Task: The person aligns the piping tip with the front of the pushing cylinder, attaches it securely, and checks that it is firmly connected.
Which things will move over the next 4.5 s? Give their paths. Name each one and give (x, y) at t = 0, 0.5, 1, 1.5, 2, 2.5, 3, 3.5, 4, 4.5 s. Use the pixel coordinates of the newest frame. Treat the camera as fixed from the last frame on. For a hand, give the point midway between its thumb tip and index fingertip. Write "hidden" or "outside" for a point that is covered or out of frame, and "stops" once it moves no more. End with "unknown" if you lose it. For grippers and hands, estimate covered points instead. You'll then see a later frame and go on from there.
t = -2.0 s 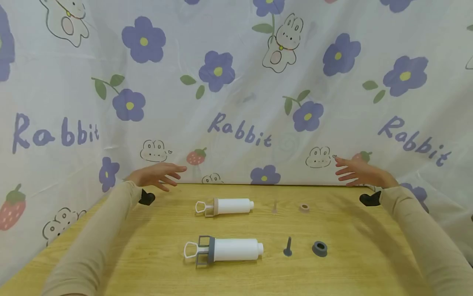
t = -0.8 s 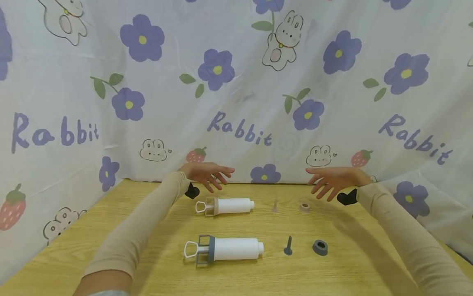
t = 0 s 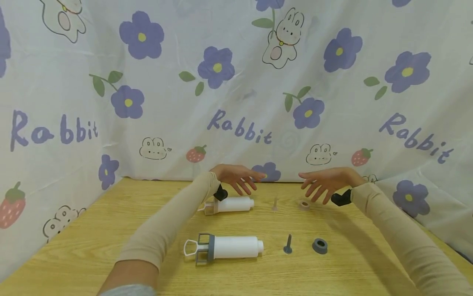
thin pink piping tip: (275, 205) (275, 205) (277, 205) (277, 205) (275, 191) (275, 181) (278, 179) (283, 176) (285, 173) (292, 173)
small pink coupler ring: (305, 206) (305, 206) (304, 205) (301, 205) (294, 186) (293, 175) (285, 178) (284, 176) stops
left hand: (255, 179) (274, 195) (274, 205) (273, 205) (266, 194) (265, 184) (266, 181) (276, 175) (275, 168) (246, 166)
right hand: (294, 182) (290, 187) (291, 203) (294, 204) (286, 187) (286, 175) (277, 177) stops

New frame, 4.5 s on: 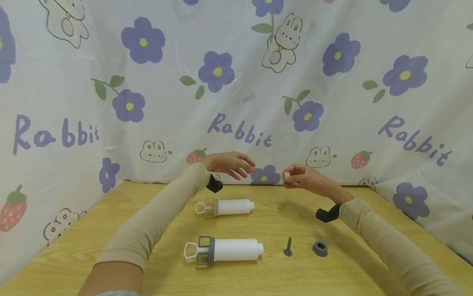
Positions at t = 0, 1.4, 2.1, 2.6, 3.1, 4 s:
small white piping cylinder with pink handle: (228, 207) (228, 207) (231, 202) (237, 190) (245, 190) (248, 192)
thin pink piping tip: (292, 175) (291, 181) (289, 186) (284, 190) hidden hidden
small pink coupler ring: (286, 176) (284, 181) (282, 186) (278, 189) (273, 191) (274, 192)
left hand: (246, 168) (215, 202) (217, 199) (222, 187) (229, 188) (233, 190)
right hand: (279, 176) (278, 180) (275, 185) (270, 188) (264, 190) (265, 190)

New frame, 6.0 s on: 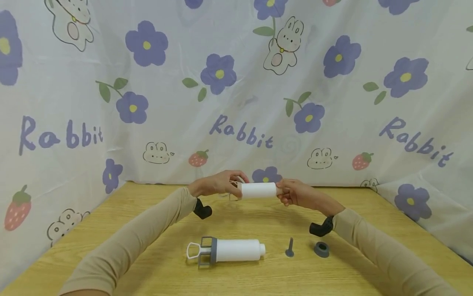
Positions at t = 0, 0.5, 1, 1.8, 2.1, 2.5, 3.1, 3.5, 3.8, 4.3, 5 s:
small white piping cylinder with pink handle: (253, 191) (251, 189) (247, 188) (247, 199) (245, 205) (244, 206) (251, 211) stops
thin pink piping tip: hidden (283, 188) (280, 186) (277, 197) (276, 201) (275, 207) (278, 210) stops
small pink coupler ring: (279, 191) (277, 188) (272, 187) (271, 198) (268, 205) (268, 207) (270, 210) stops
left hand: (238, 190) (237, 188) (232, 185) (233, 194) (230, 199) (230, 197) (234, 179) (255, 196) (269, 217) (291, 238) (290, 248)
right hand: (268, 186) (268, 185) (264, 185) (264, 199) (261, 203) (262, 200) (298, 195) (312, 215) (312, 233) (307, 243) (311, 248)

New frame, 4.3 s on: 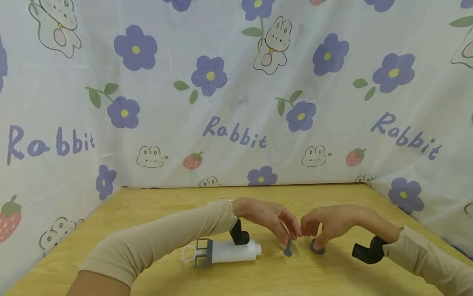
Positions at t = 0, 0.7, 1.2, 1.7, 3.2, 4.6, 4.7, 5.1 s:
thin gray piping tip: (288, 248) (289, 248) (285, 227) (267, 204) (286, 194) (289, 200) (289, 202) (288, 205)
gray coupler ring: (317, 247) (315, 246) (305, 219) (298, 198) (278, 195) (280, 203) (280, 204) (280, 208)
left hand: (285, 237) (285, 246) (282, 228) (264, 206) (273, 192) (231, 206) (223, 213) (211, 234)
right hand: (301, 241) (306, 245) (297, 219) (291, 195) (270, 193) (274, 201) (274, 202) (273, 205)

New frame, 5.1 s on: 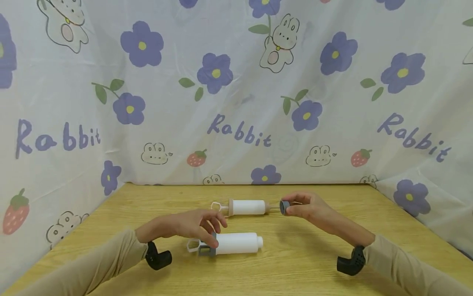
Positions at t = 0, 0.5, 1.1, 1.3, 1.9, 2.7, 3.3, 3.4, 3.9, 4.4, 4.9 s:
large white piping cylinder with gray handle: (228, 243) (229, 234) (241, 217) (241, 217) (246, 215) stops
thin gray piping tip: (293, 205) (291, 208) (285, 212) (284, 212) (287, 214) (290, 212) (288, 211) (288, 211) (291, 218) (291, 210) (289, 210)
gray coupler ring: (285, 207) (283, 211) (277, 215) (276, 215) (278, 213) (279, 213) (279, 213) (280, 213) (280, 218) (280, 211) (281, 212)
left hand: (215, 232) (217, 229) (228, 214) (229, 213) (234, 214) (235, 214) (235, 213) (235, 213) (236, 216) (235, 209) (237, 212)
right hand: (278, 204) (276, 207) (269, 212) (268, 211) (269, 208) (270, 202) (271, 211) (270, 210) (268, 211) (273, 212) (272, 209)

